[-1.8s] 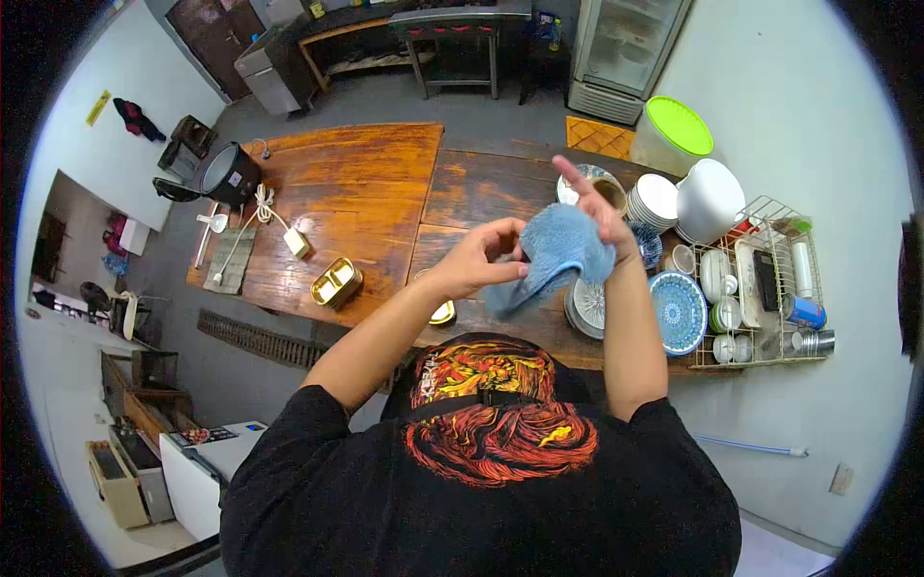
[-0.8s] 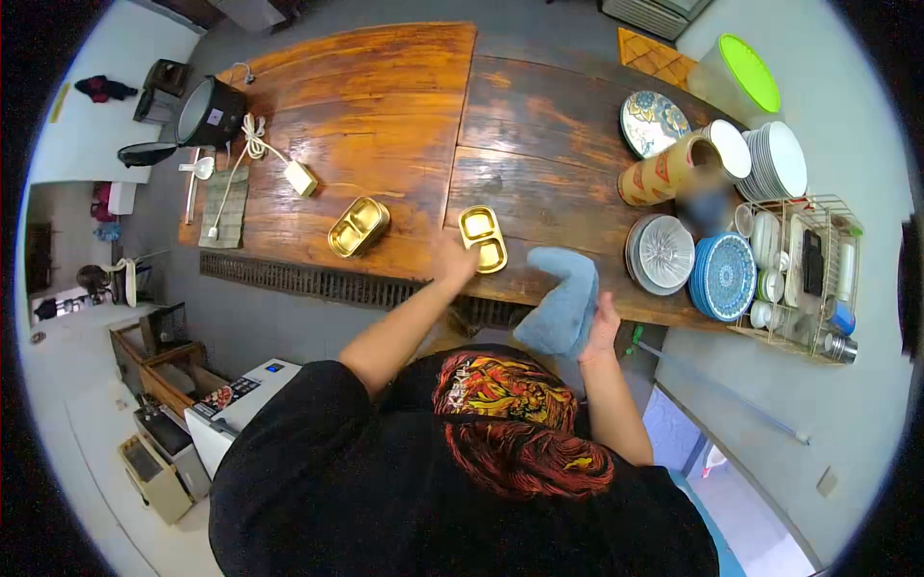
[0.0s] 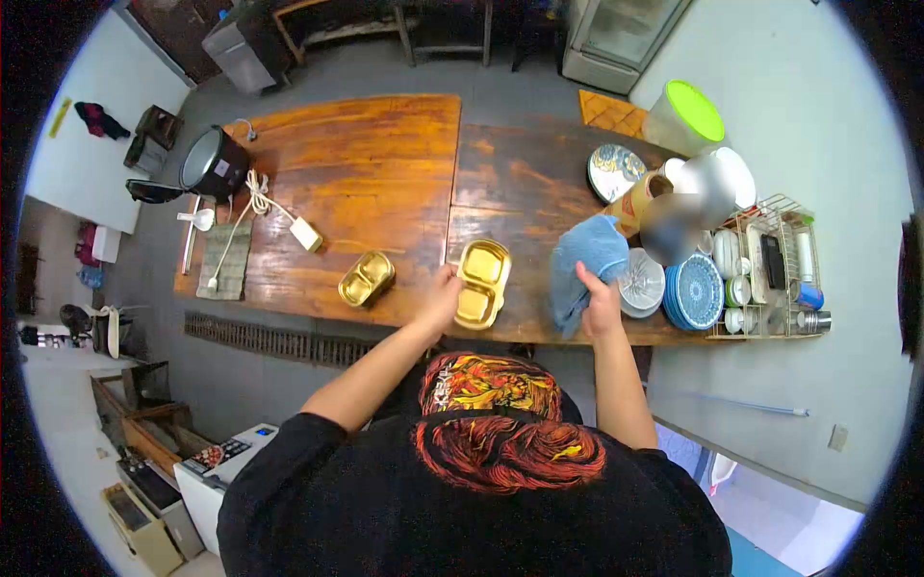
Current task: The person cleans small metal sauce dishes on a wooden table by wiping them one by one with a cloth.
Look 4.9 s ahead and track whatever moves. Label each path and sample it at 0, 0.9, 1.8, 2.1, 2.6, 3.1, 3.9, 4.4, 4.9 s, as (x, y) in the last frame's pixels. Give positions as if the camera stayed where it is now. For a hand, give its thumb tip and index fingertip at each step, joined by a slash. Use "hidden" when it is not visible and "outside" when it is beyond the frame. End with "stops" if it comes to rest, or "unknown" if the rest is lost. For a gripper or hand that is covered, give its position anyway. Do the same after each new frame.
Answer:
blue cloth: (585, 264) (396, 290) (484, 297) (498, 286) (499, 289) (493, 303) (492, 294) (455, 317) (500, 276)
gold two-compartment sauce dish: (481, 284) (390, 339) (466, 343) (475, 344) (478, 342) (475, 353) (464, 353) (459, 346) (463, 354)
left hand: (461, 280)/(467, 276) (373, 303)/(387, 305) (458, 314)/(462, 306) (471, 317)/(474, 304) (465, 324)/(471, 304) (468, 320)/(474, 299) (478, 343)/(484, 315) (462, 347)/(459, 325) (469, 344)/(465, 326)
right hand: (580, 270)/(585, 248) (410, 301)/(419, 280) (483, 305)/(484, 283) (500, 290)/(500, 271) (494, 297)/(487, 276) (510, 290)/(491, 266) (523, 295)/(503, 277) (482, 315)/(464, 304) (501, 289)/(488, 273)

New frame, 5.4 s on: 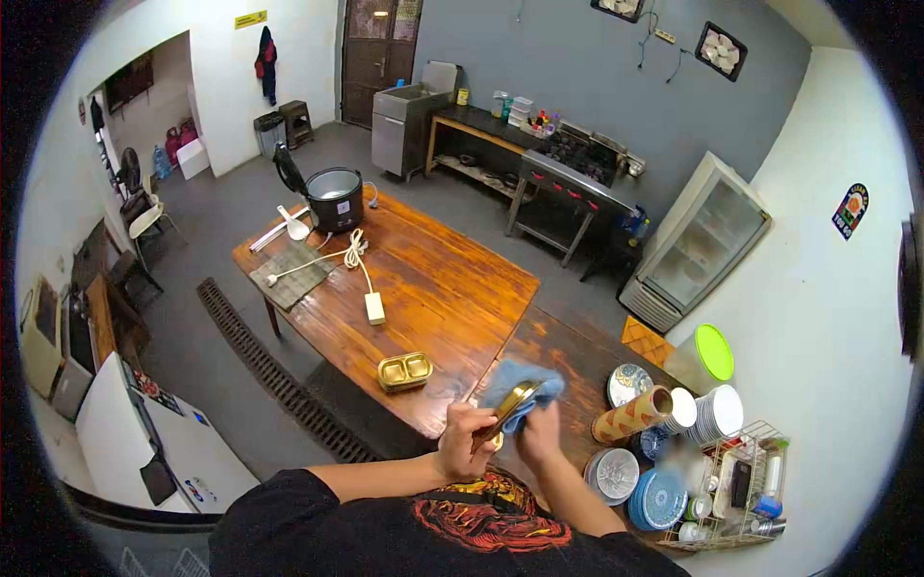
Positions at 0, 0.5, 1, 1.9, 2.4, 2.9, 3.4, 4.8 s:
blue cloth: (520, 389) (483, 406) (526, 424) (520, 407) (520, 398) (484, 426) (478, 421) (523, 392)
gold two-compartment sauce dish: (505, 411) (497, 422) (505, 439) (502, 444) (507, 440) (474, 392) (464, 395) (496, 431)
left hand: (493, 440)/(488, 420) (497, 447)/(482, 416) (502, 461)/(504, 442) (489, 445)/(497, 429) (496, 432)/(502, 421) (467, 422)/(460, 393) (469, 428)/(458, 388) (488, 423)/(501, 416)
right hand: (520, 402)/(518, 390) (522, 423)/(506, 402) (549, 419)/(538, 402) (529, 416)/(527, 397) (532, 401)/(529, 388) (491, 433)/(477, 434) (483, 434)/(474, 418) (532, 403)/(527, 391)

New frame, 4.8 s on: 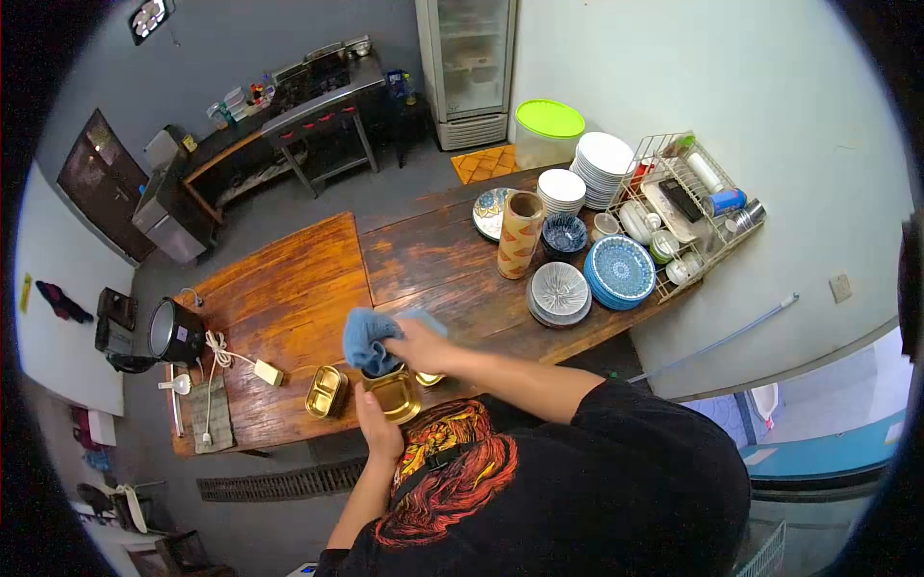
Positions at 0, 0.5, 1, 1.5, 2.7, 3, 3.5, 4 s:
blue cloth: (372, 340) (383, 338) (379, 380) (427, 343) (506, 302) (437, 364) (402, 393) (487, 401)
gold two-compartment sauce dish: (390, 389) (402, 390) (347, 366) (411, 378) (470, 325) (400, 340) (328, 396) (325, 387)
left hand: (372, 394)/(382, 372) (356, 408)/(355, 381) (354, 402)/(344, 377) (402, 379)/(407, 362) (468, 338)/(461, 329) (390, 368)/(383, 362) (313, 417)/(315, 415) (309, 399)/(300, 402)
right hand: (386, 342)/(377, 334) (396, 338)/(380, 333) (393, 394)/(378, 394) (452, 335)/(434, 316) (487, 327)/(482, 330) (440, 385)/(434, 383) (417, 399)/(419, 394) (491, 423)/(499, 417)

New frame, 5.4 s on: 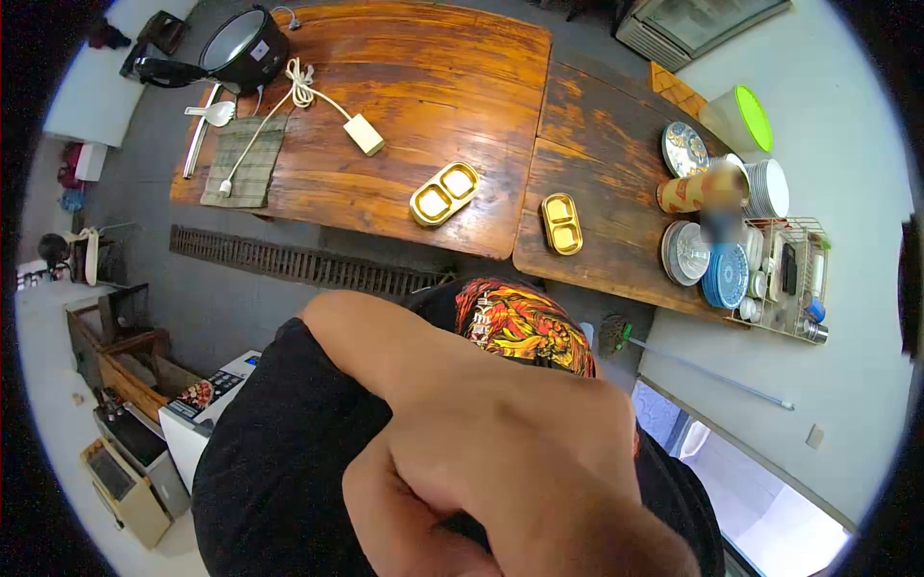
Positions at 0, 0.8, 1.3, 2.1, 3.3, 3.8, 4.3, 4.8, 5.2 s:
blue cloth: (588, 333) (611, 327) (661, 281) (651, 237) (637, 228) (627, 228) (641, 219) (655, 205) (616, 219)
left hand: (559, 521)/(610, 503) (766, 370)/(787, 340) (813, 333)/(822, 310) (633, 232)/(627, 221) (611, 223)/(603, 198) (604, 234)/(603, 205) (613, 190)/(608, 187) (555, 177)/(569, 175) (600, 192)/(613, 189)
right hand: (566, 359)/(573, 361) (603, 349)/(606, 350) (663, 291)/(662, 283) (677, 229)/(653, 220) (667, 233)/(669, 189) (652, 241)/(658, 198) (679, 205)/(667, 188) (663, 207)/(663, 161) (635, 211)/(639, 167)

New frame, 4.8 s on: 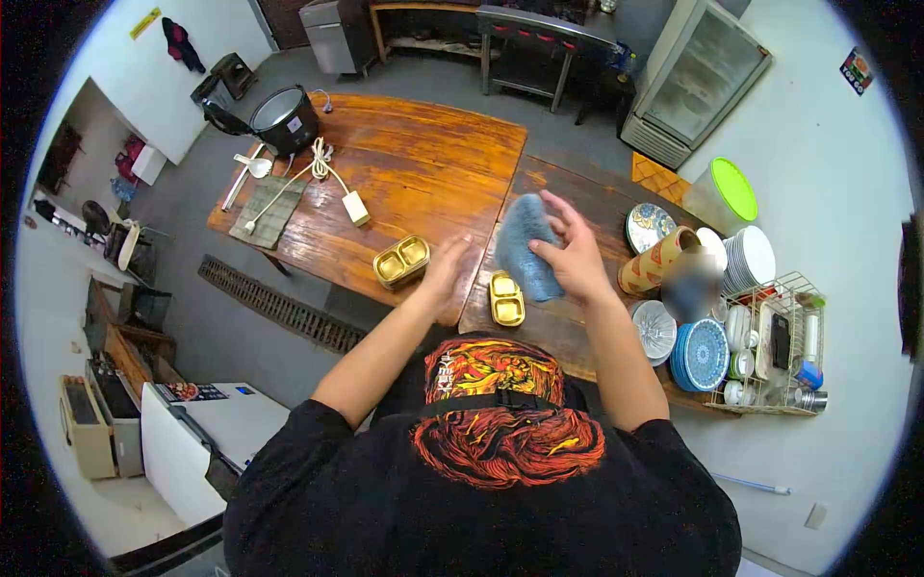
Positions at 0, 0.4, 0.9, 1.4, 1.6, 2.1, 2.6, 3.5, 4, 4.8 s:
blue cloth: (528, 247) (500, 265) (513, 281) (587, 345) (603, 327) (585, 309) (610, 363) (517, 251) (481, 278) (479, 242)
left hand: (461, 236)/(484, 240) (479, 240)/(506, 243) (491, 257)/(517, 255) (575, 352)/(580, 313) (605, 333)/(598, 321) (589, 288)/(589, 306) (496, 307)/(487, 312) (505, 262)/(504, 259) (457, 250)/(474, 258) (454, 241)/(480, 228)
right hand: (534, 247)/(537, 207) (513, 256)/(520, 218) (529, 305)/(528, 284) (595, 345)/(588, 323) (619, 310)/(608, 299) (590, 311)/(581, 304) (612, 357)/(599, 358) (523, 268)/(524, 248) (489, 296)/(491, 287) (496, 258)/(490, 228)

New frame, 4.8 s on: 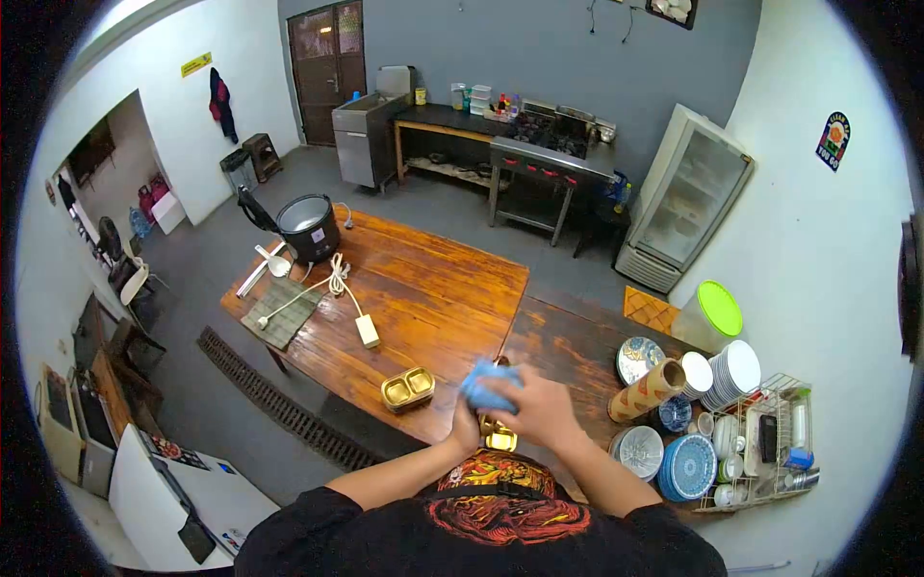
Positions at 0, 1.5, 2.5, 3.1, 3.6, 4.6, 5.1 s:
blue cloth: (489, 387) (520, 417) (483, 460) (510, 392) (511, 438) (502, 393) (521, 428)
gold two-compartment sauce dish: (498, 420) (496, 411) (460, 382) (508, 447) (461, 374) (465, 403) (493, 404)
left hand: (466, 382)/(488, 371) (495, 435)/(490, 386) (452, 427)/(438, 371) (518, 480)/(506, 420) (471, 395)/(441, 338) (432, 356)/(468, 355) (469, 360)/(488, 359)
right hand: (503, 400)/(499, 375) (529, 385)/(513, 386) (487, 409)/(468, 406) (511, 393)/(503, 375) (509, 429)/(493, 420) (498, 412)/(493, 392) (522, 425)/(504, 420)

